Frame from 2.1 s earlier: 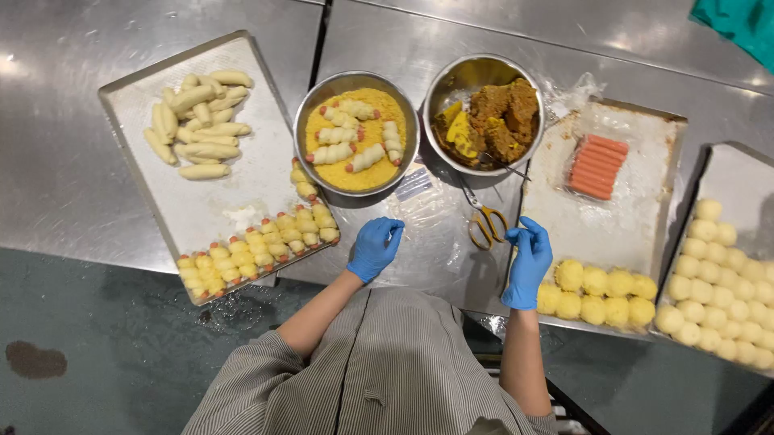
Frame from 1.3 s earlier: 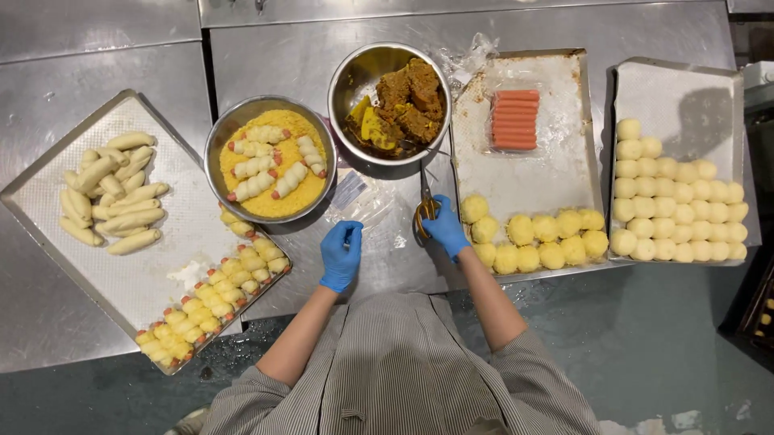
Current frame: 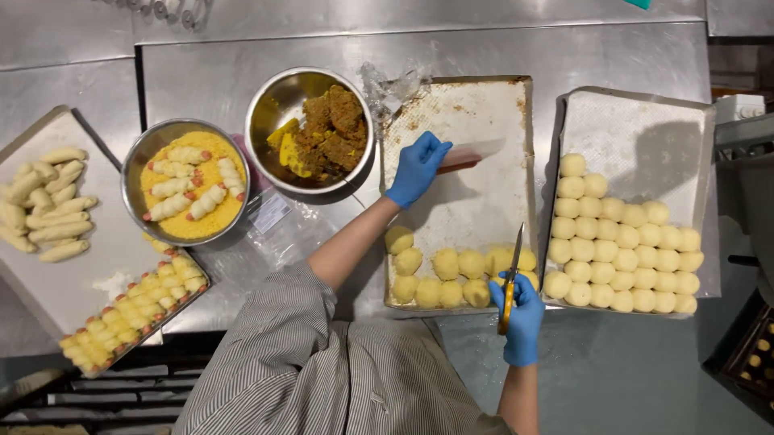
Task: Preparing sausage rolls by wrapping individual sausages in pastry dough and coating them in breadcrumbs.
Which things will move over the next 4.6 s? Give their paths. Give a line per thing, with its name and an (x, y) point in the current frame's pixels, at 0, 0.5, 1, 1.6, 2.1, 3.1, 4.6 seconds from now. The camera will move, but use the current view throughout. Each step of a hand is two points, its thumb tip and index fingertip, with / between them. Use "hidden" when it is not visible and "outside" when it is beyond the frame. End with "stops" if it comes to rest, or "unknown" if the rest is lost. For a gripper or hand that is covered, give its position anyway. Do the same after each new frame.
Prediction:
yellow-handled scissors: (510, 284) (381, 292) (288, 319) (287, 315) (288, 304) (365, 236) (365, 236)
plastic pack of sausages: (460, 157) (302, 272) (216, 307) (218, 310) (218, 306) (229, 291) (281, 226)
left hand: (444, 143)/(433, 151) (290, 251)/(280, 256) (207, 284)/(202, 288) (214, 291)/(209, 291) (211, 289)/(208, 291) (210, 249)/(209, 254) (235, 240)/(249, 248)
right hand: (489, 285)/(499, 276) (388, 305)/(397, 266) (296, 330)/(302, 296) (282, 331)/(286, 302) (274, 324)/(280, 295) (250, 274)/(243, 269) (312, 243)/(319, 230)

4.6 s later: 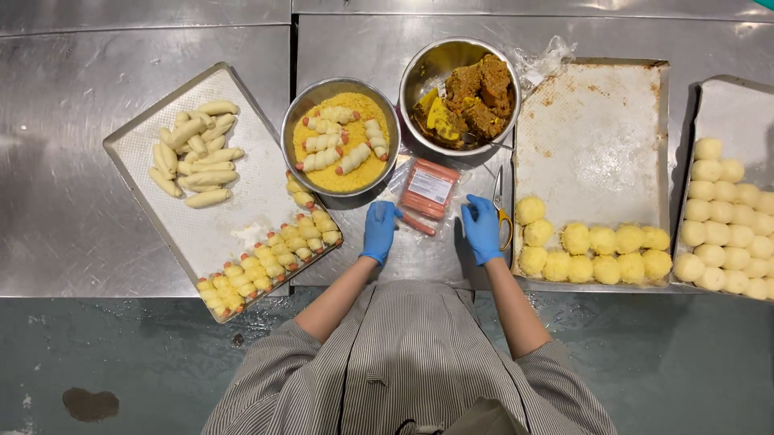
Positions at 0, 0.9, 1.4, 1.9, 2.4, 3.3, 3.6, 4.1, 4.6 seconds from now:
plastic pack of sausages: (428, 193) (433, 196) (429, 201) (429, 202) (430, 196) (406, 191) stops
pale dough strip: (186, 132) (186, 132) (186, 132) (186, 132) (186, 132) (186, 132) (186, 132) (63, 121) (143, 138)
left hand: (388, 204)/(394, 214) (426, 194)/(424, 186) (424, 171)/(415, 164) (420, 159)/(422, 156) (430, 211)/(409, 167) (257, 175)/(251, 173) (179, 144)/(166, 140) (184, 144)/(174, 142) (249, 157)/(240, 146)
right hand: (461, 208)/(466, 197) (446, 188)/(453, 179) (443, 184)/(445, 179) (444, 167)/(447, 161) (457, 184)/(465, 173) (464, 213)/(457, 203) (451, 198)/(443, 191) (438, 193)/(430, 187) (408, 184)/(405, 172)

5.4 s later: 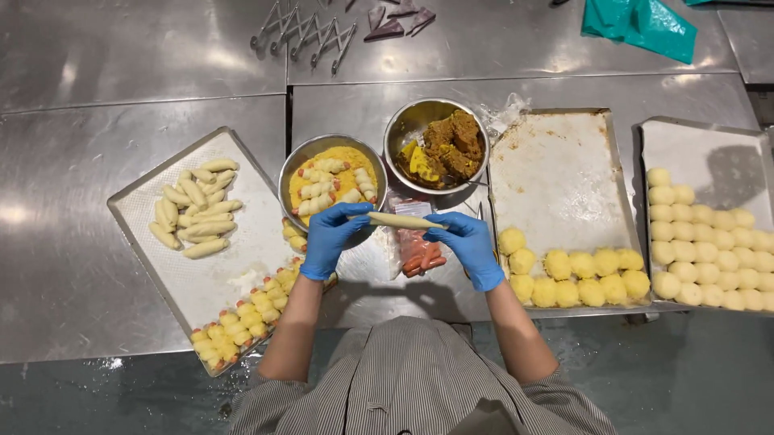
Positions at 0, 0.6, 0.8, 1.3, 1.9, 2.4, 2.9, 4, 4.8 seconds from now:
pale dough strip: (402, 221) (417, 260) (409, 248) (392, 260) (390, 252) (428, 292) (513, 271) (453, 236) (445, 245)
single pink sausage: hidden hidden hidden hidden hidden hidden (440, 269) (450, 227) (448, 240)
left hand: (371, 222)/(373, 210) (431, 244)/(437, 225) (431, 250)/(439, 244) (335, 197)/(347, 233) (314, 191)/(324, 229) (416, 229)/(409, 262) (449, 270)/(435, 263) (442, 243)/(443, 212) (431, 244)/(443, 247)
right hand: (433, 233)/(430, 219) (404, 268)/(402, 247) (406, 269)/(403, 243) (393, 283)/(392, 274) (411, 269)/(403, 255) (421, 304)/(419, 281) (512, 269)/(501, 273) (463, 235)/(463, 234) (454, 248)/(455, 233)

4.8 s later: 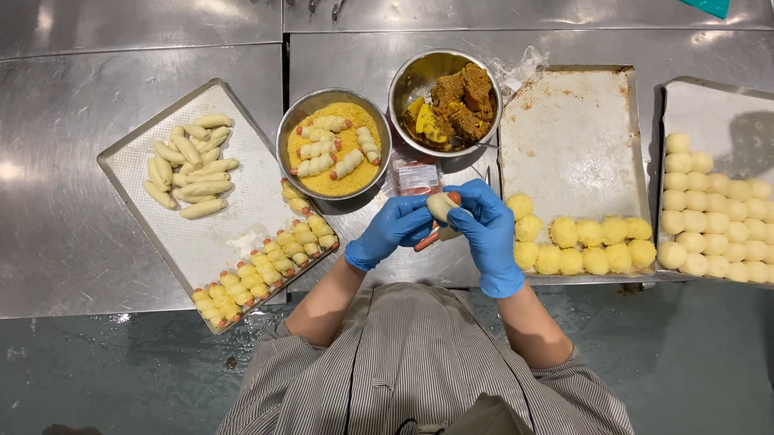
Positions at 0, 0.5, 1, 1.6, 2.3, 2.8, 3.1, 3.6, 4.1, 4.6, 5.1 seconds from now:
pale dough strip: (443, 209) (417, 206) (416, 208) (417, 210) (412, 221) (419, 197) (445, 258) (425, 232) (403, 222) (390, 225) (391, 210)
single pink sausage: (446, 203) (411, 186) (412, 185) hidden hidden (426, 186) (449, 257) (433, 238) (406, 218) (395, 217) (396, 207)
left hand: (429, 208)/(441, 211) (387, 181)/(399, 202) (404, 191)/(403, 213) (408, 218)/(398, 225) (410, 232)/(399, 237) (405, 211)/(418, 214) (421, 251)/(428, 258) (443, 250)/(437, 178) (395, 219)/(424, 219) (410, 237)/(410, 235) (410, 223)/(408, 174)
right hand: (453, 211)/(454, 196) (446, 247)/(440, 274) (433, 254)/(417, 235) (422, 227)/(412, 196) (414, 237)/(410, 206) (430, 217)/(411, 238) (434, 252)/(425, 264) (426, 224)/(420, 212) (435, 210)/(434, 199) (420, 216)/(414, 203) (414, 222)/(411, 209)

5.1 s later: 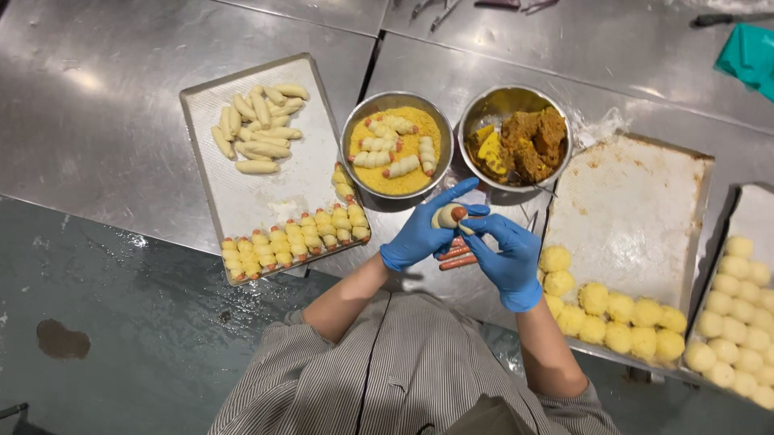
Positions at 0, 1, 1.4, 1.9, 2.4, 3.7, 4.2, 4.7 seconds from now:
pale dough strip: (447, 216) (457, 221) (466, 215) (462, 218) (466, 232) hidden (413, 185) (408, 194)
single pink sausage: (452, 215) (462, 216) (469, 212) (467, 216) (470, 229) hidden (413, 185) (408, 194)
left hand: (461, 234)/(473, 188) (470, 224)/(465, 199) (481, 226)/(468, 199) (482, 229)/(469, 205) (477, 255)/(485, 224) (487, 260)/(491, 254) (438, 212)/(422, 186) (330, 172)/(331, 167)
right hand: (466, 235)/(469, 220) (473, 225)/(479, 215) (467, 225)/(481, 215) (459, 228)/(482, 217) (463, 236)/(487, 225) (506, 244)/(462, 252) (498, 228)/(503, 192) (448, 247)/(441, 250)

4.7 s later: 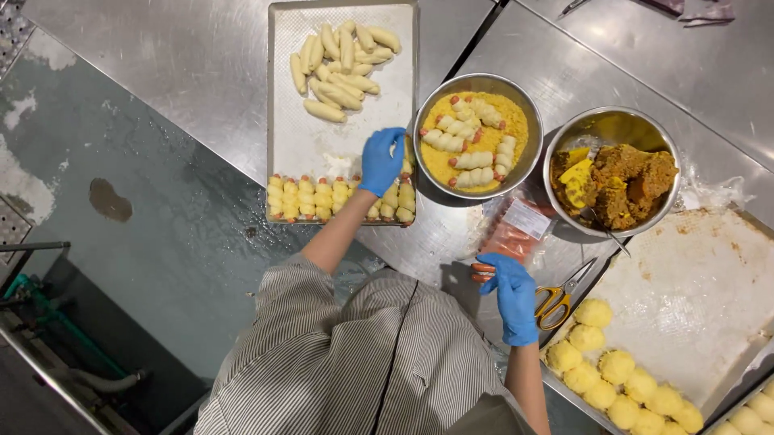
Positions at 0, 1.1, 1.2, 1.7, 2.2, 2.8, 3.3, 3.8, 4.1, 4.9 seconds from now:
pale dough strip: (346, 48) (346, 48) (346, 48) (328, 49) (431, 133) (501, 242) (517, 274) (514, 277) (509, 277) (472, 276)
metal tray of dough strips and sausage rolls: (342, 112) (342, 112) (342, 112) (342, 112) (342, 112) (342, 112) (342, 112) (336, 123) (349, 133) (342, 124)
left hand: (401, 139)/(403, 133) (302, 25)/(302, 17) (311, 24)/(302, 10) (332, 52)/(329, 45) (396, 129)/(412, 122) (461, 225)/(469, 210) (445, 190)/(441, 177) (409, 96)/(409, 107) (421, 108)/(414, 116) (411, 138)/(405, 131)
right hand: (495, 266)/(485, 263) (489, 244)/(479, 232) (482, 251)/(478, 235) (471, 263)/(486, 228) (483, 233)/(504, 199) (529, 263)/(539, 245) (497, 266)/(492, 274) (495, 271)/(490, 273) (489, 278)/(493, 267) (457, 278)/(461, 268)

